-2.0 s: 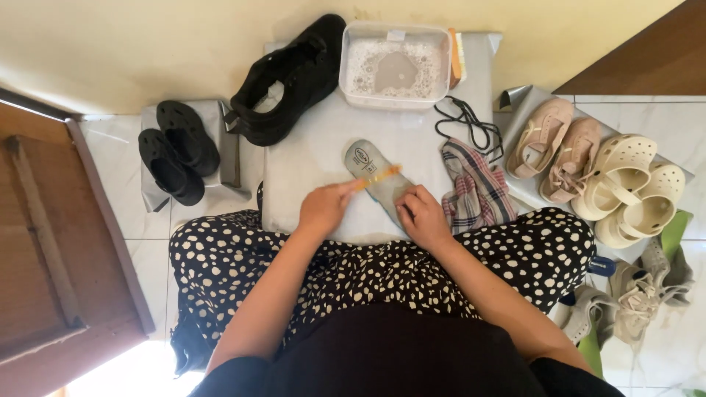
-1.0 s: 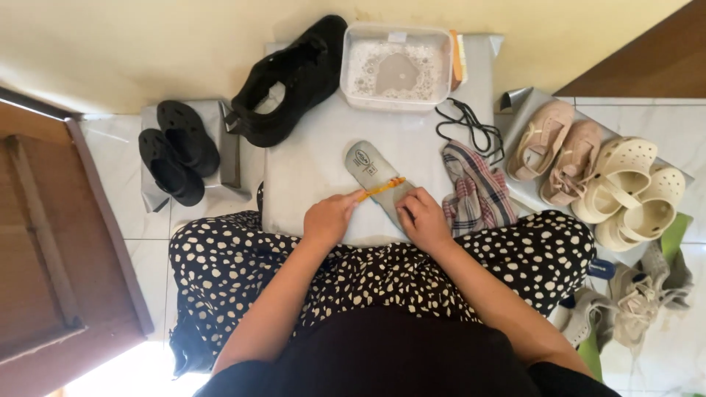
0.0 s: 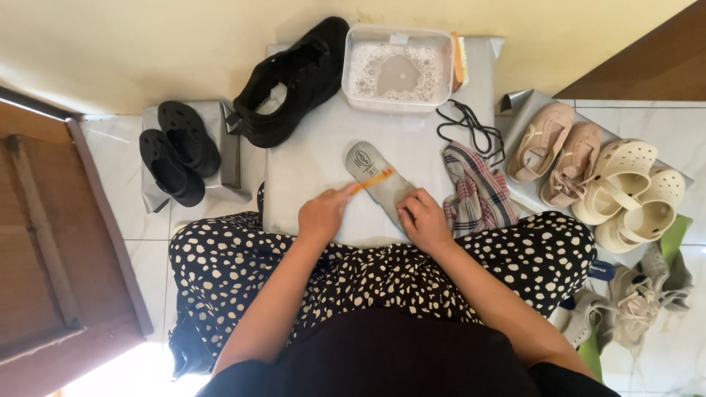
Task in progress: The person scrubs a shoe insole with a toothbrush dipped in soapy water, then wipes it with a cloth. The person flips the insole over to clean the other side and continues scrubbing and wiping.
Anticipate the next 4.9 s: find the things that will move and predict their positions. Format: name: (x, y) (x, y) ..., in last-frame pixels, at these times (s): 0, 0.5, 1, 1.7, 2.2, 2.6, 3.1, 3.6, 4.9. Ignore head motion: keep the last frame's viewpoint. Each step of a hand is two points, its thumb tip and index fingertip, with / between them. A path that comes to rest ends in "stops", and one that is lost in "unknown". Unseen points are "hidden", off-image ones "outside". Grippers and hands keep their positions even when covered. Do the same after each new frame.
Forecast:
grey insole with blue underside: (387, 187) (388, 188) (399, 175) (354, 148) (367, 154) (368, 157) (372, 160) (375, 159) (380, 160)
orange toothbrush: (365, 184) (359, 188) (326, 153) (340, 176) (372, 96) (384, 76) (383, 93) (383, 98) (372, 170)
left hand: (345, 200)/(356, 185) (337, 201)/(350, 188) (307, 179)/(311, 158) (314, 200)/(322, 183) (353, 117)/(356, 105) (368, 80)/(367, 88) (368, 86)/(365, 96) (366, 118)/(377, 102) (354, 185)/(367, 170)
right hand: (399, 210)/(400, 209) (400, 209)/(400, 209) (381, 209)/(395, 183) (411, 167)/(395, 149) (417, 203)/(406, 186) (415, 202)/(409, 183) (417, 200)/(407, 187) (409, 200)/(405, 183) (404, 206)/(410, 196)

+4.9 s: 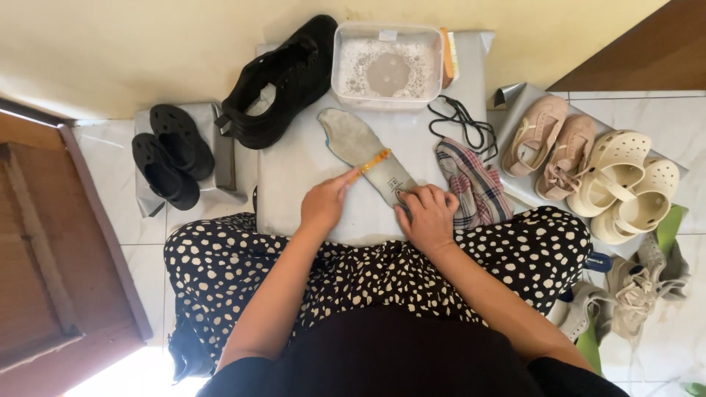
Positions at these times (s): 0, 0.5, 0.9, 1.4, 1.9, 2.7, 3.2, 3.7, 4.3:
orange toothbrush: (362, 169) (381, 187) (377, 183) (362, 166) (385, 189) (383, 190) (353, 163) (335, 143) (369, 170)
left hand: (344, 185)/(357, 169) (359, 195)/(374, 182) (356, 193)/(372, 180) (340, 185)/(355, 168) (361, 199)/(382, 188) (355, 200)/(377, 188) (325, 180)/(346, 164) (317, 164)/(330, 146) (343, 185)/(364, 170)

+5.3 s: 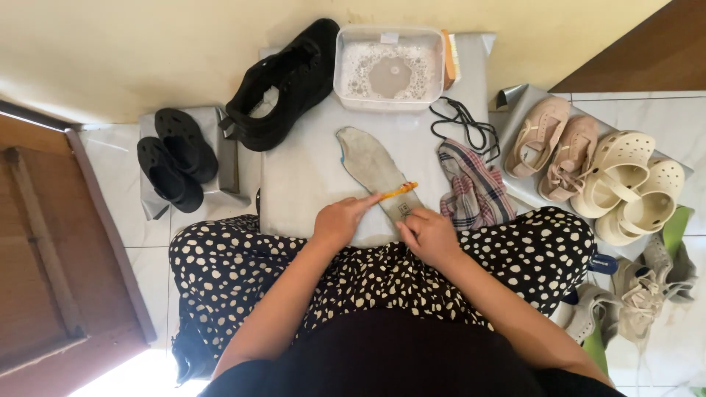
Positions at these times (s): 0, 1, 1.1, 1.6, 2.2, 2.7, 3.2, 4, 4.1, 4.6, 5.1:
orange toothbrush: (386, 196) (366, 184) (364, 187) (367, 193) (342, 177) (329, 168) (322, 165) (336, 188) (317, 175) (303, 174) (315, 178)
left hand: (363, 207)/(380, 195) (343, 200)/(361, 185) (340, 205)/(358, 188) (343, 209)/(363, 190) (320, 200)/(336, 179) (308, 191)/(321, 172) (306, 189)/(316, 169) (318, 209)/(329, 195) (299, 199)/(307, 183) (289, 200)/(296, 179) (304, 203)/(307, 182)

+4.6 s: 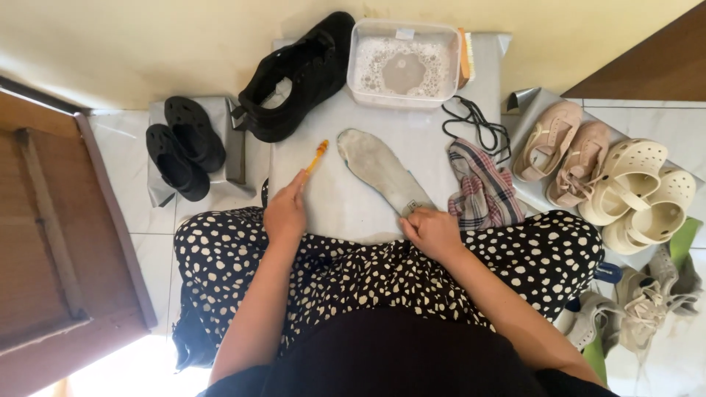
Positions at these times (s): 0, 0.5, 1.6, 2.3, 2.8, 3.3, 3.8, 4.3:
grey insole with blue underside: (386, 175) (386, 176) (386, 175) (387, 176) (391, 175) (418, 161) (375, 164) (382, 182)
orange toothbrush: (312, 167) (324, 171) (337, 174) (324, 153) (336, 148) (296, 138) (298, 140) (349, 170)
left hand: (297, 192)/(304, 171) (311, 195)/(315, 174) (322, 201)/(328, 181) (310, 180)/(318, 158) (319, 175)/(325, 151) (278, 172)/(281, 146) (285, 173)/(287, 147) (329, 187)/(346, 171)
right hand: (401, 218)/(420, 233) (400, 219)/(419, 234) (400, 219)/(419, 233) (400, 220)/(419, 233) (410, 215)/(408, 203) (452, 146)/(442, 138) (398, 190)/(394, 185) (395, 212)/(397, 204)

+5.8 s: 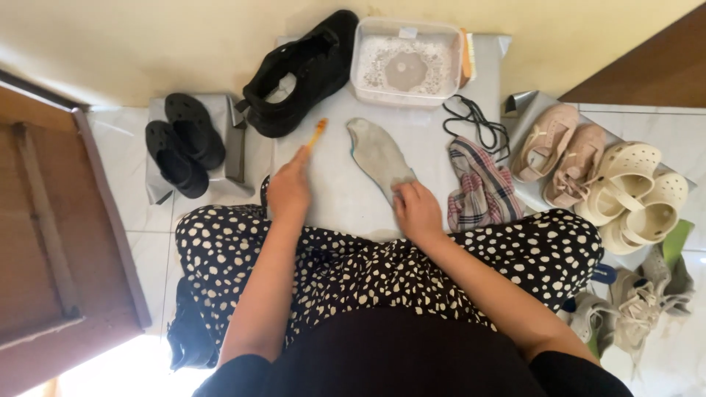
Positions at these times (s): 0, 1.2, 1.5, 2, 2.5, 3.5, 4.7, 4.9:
grey insole with blue underside: (385, 165) (369, 157) (368, 156) (369, 156) (370, 159) (372, 159) stops
orange toothbrush: (312, 143) (374, 184) (345, 215) (364, 191) (386, 166) (344, 208) (341, 216) (388, 148)
left hand: (299, 168)/(306, 147) (347, 263)/(348, 229) stops
right hand: (395, 199)/(395, 189) (399, 202)/(384, 176) (390, 231)/(360, 214) (401, 211)/(373, 193) (422, 187)/(397, 166) (379, 218)/(350, 205) (380, 229)/(348, 217) (421, 167)/(394, 145)

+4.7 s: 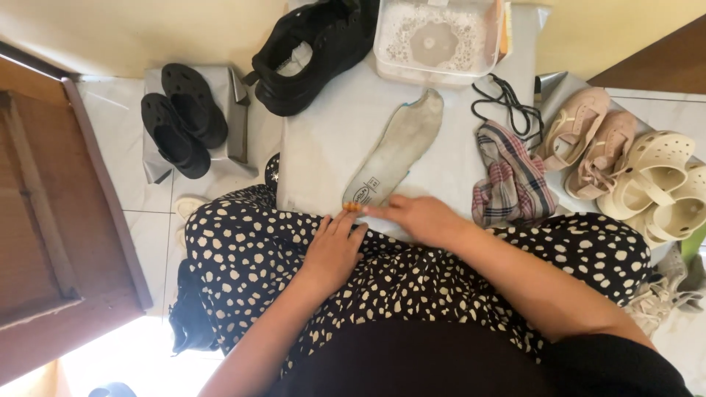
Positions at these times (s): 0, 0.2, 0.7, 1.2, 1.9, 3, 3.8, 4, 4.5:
orange toothbrush: (370, 211) (422, 136) (440, 130) (449, 135) (430, 178) (478, 130) stops
plaid cloth: (512, 179) (512, 179) (512, 179) (512, 179) (512, 179) (495, 171) (449, 191) (477, 174) (449, 189)
left hand: (359, 254)/(364, 224) (359, 252)/(363, 221) (372, 220)/(358, 212) (401, 189)/(371, 146) (399, 190)/(366, 147) (359, 210)/(360, 199) (362, 259)/(358, 213) (360, 259)/(360, 213) (352, 244)/(357, 216)
right hand: (398, 222)/(365, 208) (444, 157)/(416, 132) (456, 151)/(433, 130) (464, 160)/(442, 134) (436, 191)/(407, 172) (504, 178)/(496, 145) (370, 207)/(360, 195) (405, 164)/(397, 157) (370, 212)/(363, 205)

